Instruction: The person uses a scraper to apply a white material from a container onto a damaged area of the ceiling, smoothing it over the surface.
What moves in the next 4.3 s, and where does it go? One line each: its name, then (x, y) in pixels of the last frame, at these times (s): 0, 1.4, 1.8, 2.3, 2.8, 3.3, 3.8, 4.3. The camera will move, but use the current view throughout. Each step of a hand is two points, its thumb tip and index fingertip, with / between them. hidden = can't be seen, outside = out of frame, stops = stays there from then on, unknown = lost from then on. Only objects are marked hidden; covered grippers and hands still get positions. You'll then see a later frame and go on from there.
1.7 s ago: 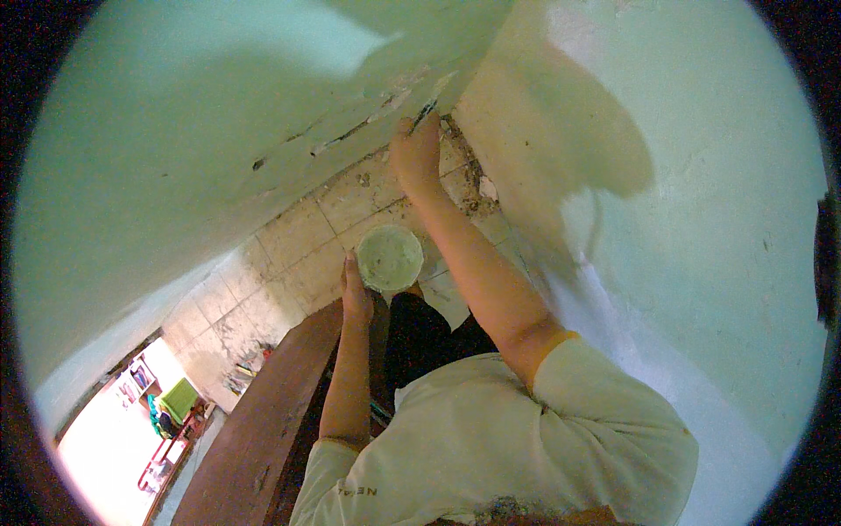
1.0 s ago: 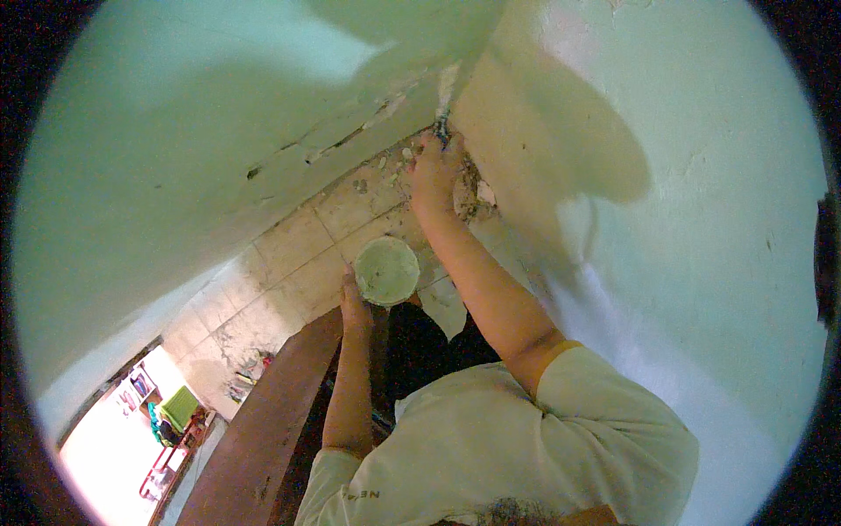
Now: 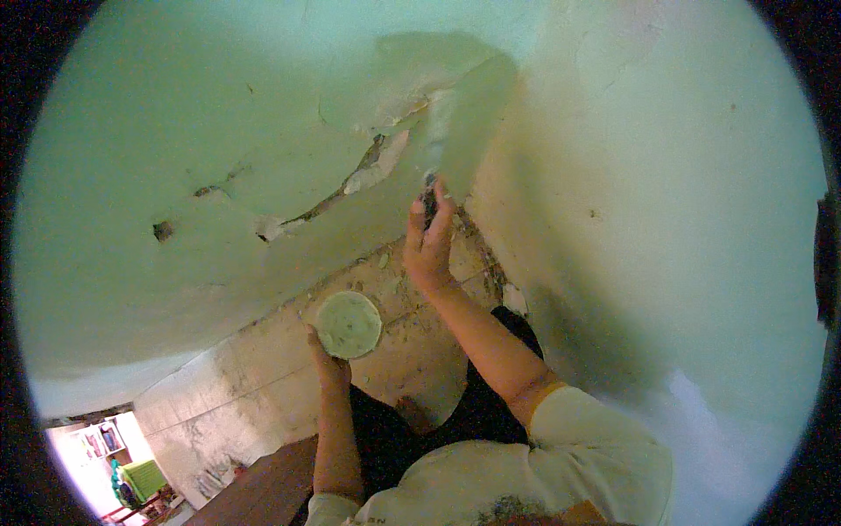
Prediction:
round tub of filler: (348, 325) (385, 265) (374, 261) (375, 272) (365, 274) (353, 271) (350, 266) (359, 271)
black-handled scraper: (432, 166) (429, 189) (402, 258) (398, 273) (386, 274) (381, 276) (377, 278) (382, 274)
left hand: (307, 326)/(330, 310) (350, 265)/(366, 254) (337, 266)/(353, 256) (347, 271)/(347, 261) (335, 275)/(336, 263) (324, 277)/(324, 265) (317, 279)/(327, 263) (325, 280)/(332, 270)
right hand: (413, 203)/(437, 178) (421, 229)/(434, 203) (421, 267)/(426, 259) (409, 275)/(411, 266) (397, 276)/(401, 270) (390, 272)/(397, 275) (390, 273)/(388, 271) (395, 267)/(392, 267)

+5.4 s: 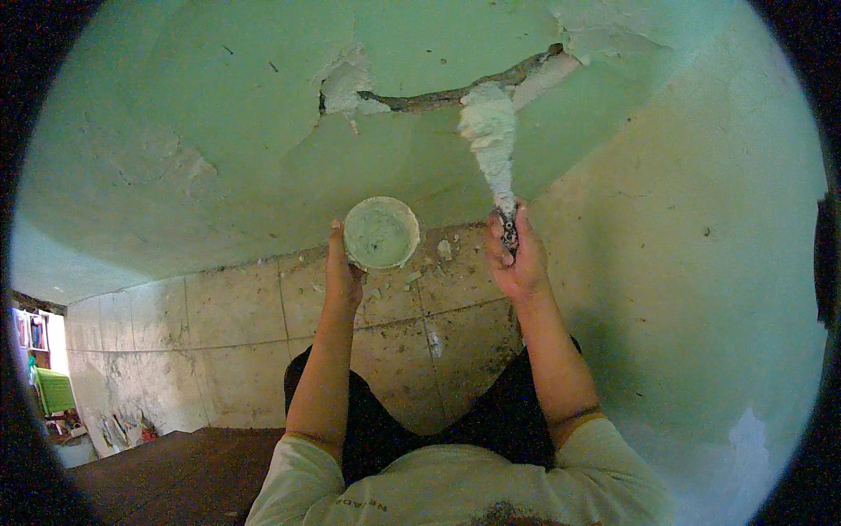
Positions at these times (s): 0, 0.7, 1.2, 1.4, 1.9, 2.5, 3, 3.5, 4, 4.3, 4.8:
black-handled scraper: (502, 189) (466, 144) (463, 144) (469, 147) (485, 154) (464, 152) (470, 132) (462, 133) (485, 149) (485, 138) (501, 146)
right hand: (522, 209)/(502, 216) (467, 172)/(475, 162) (461, 166)/(468, 166) (468, 171)/(476, 171) (491, 175)/(496, 171) (479, 171)/(489, 159) (493, 150)/(483, 155) (480, 138)/(463, 160) (502, 158)/(490, 176) (504, 147)/(485, 163) (509, 159)/(492, 174)

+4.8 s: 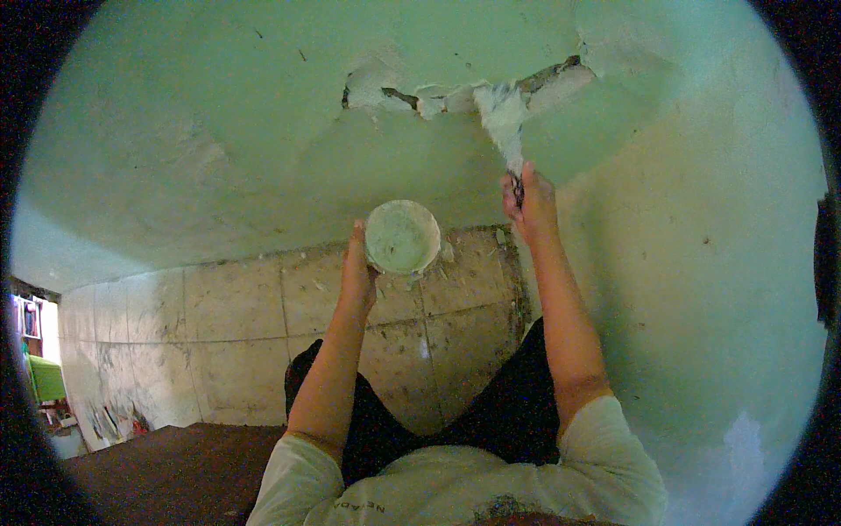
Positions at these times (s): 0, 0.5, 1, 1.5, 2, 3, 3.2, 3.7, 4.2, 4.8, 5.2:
round tub of filler: (402, 237) (398, 235) (399, 233) (392, 231) (367, 226) stops
black-handled scraper: (513, 154) (491, 142) (473, 140) (454, 148) (446, 143) (497, 140) (500, 177) (440, 151) (444, 150) (430, 139) (442, 142)
left hand: (355, 225)/(377, 224) (350, 224)/(374, 224) (350, 223)/(374, 221) (344, 222)/(368, 222) (317, 222)/(339, 215) (322, 222)/(347, 215) stops
right hand: (520, 167)/(502, 180) (509, 151)/(492, 172) (488, 153)/(476, 174) (472, 168)/(475, 163) (448, 166)/(456, 166) (500, 171)/(502, 170) (499, 198)/(501, 198) (441, 178)/(452, 178) (444, 182)/(438, 175) (433, 164)/(425, 176) (448, 165)/(439, 180)

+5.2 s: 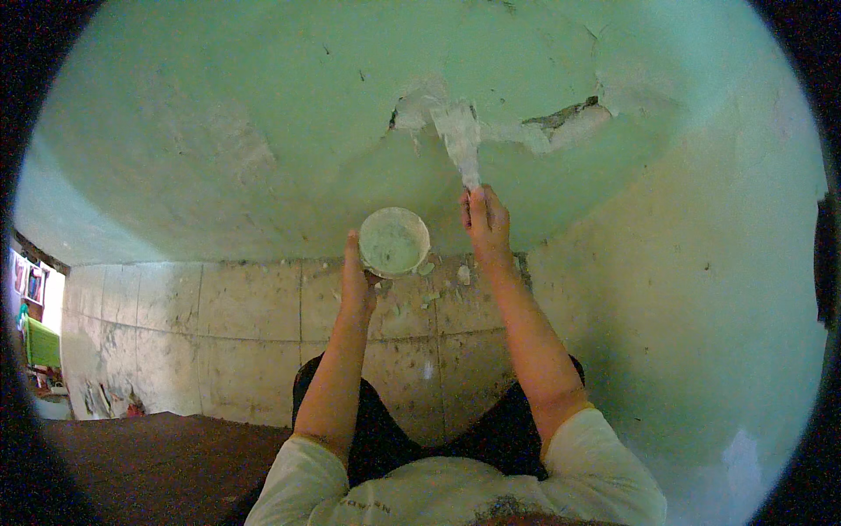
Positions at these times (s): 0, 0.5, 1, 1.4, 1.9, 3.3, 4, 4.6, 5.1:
black-handled scraper: (469, 171) (514, 199) (498, 167) (481, 164) (534, 197) (487, 212) (502, 204) (523, 191) (469, 180)
right hand: (473, 193)/(463, 206) (518, 220)/(518, 225) (508, 192)/(520, 204) (495, 186)/(506, 201) (536, 216)/(536, 224) (490, 237)/(478, 258) (503, 227)/(495, 247) (522, 218)/(509, 239) (470, 204)/(461, 223)

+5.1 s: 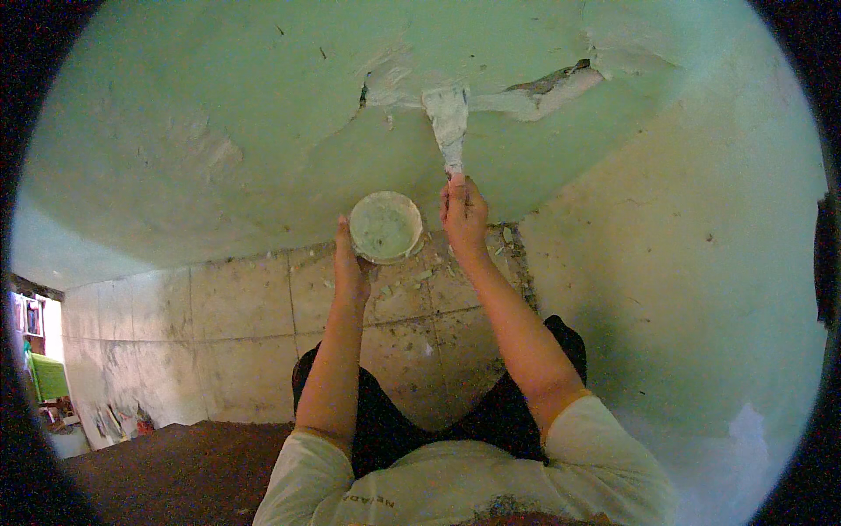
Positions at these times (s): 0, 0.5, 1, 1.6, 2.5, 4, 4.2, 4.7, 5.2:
round tub of filler: (385, 227) (385, 229) (388, 229) (373, 225) (365, 223) (399, 242) (387, 235) (378, 228) (378, 229)
black-handled scraper: (452, 154) (464, 134) (470, 160) (440, 137) (448, 199) (443, 237) (457, 232) (444, 189) (426, 131)
left hand: (340, 221)/(364, 217) (339, 221)/(363, 216) (341, 222)/(364, 218) (326, 222)/(350, 214) (318, 223)/(338, 215) (355, 221)/(369, 218) (340, 222)/(359, 218) (329, 220)/(349, 211) (326, 224)/(349, 214)
right hand: (455, 180)/(447, 200) (469, 151)/(454, 168) (473, 178)/(461, 194) (445, 161)/(440, 177) (468, 218)/(473, 225) (469, 230)/(466, 235) (485, 225)/(481, 231) (463, 213)/(456, 209) (439, 154)/(433, 163)

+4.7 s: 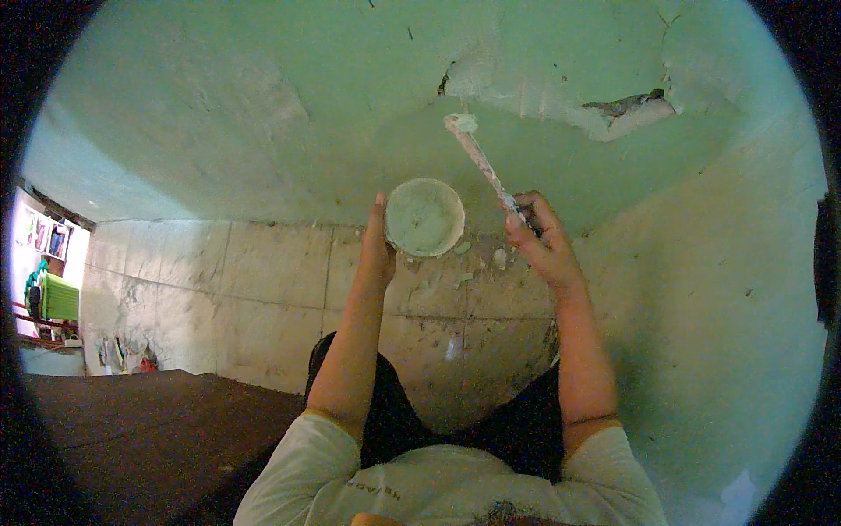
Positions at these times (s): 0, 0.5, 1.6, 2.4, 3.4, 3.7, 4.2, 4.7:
black-handled scraper: (498, 188) (489, 127) (494, 151) (488, 161) (512, 139) (506, 116) (476, 141) (515, 154)
right hand: (513, 216)/(507, 210) (499, 152)/(491, 161) (507, 174)/(500, 184) (496, 180)/(491, 189) (516, 164)/(514, 172) (512, 147)/(505, 162) (490, 171)/(495, 179) (522, 180)/(522, 191)

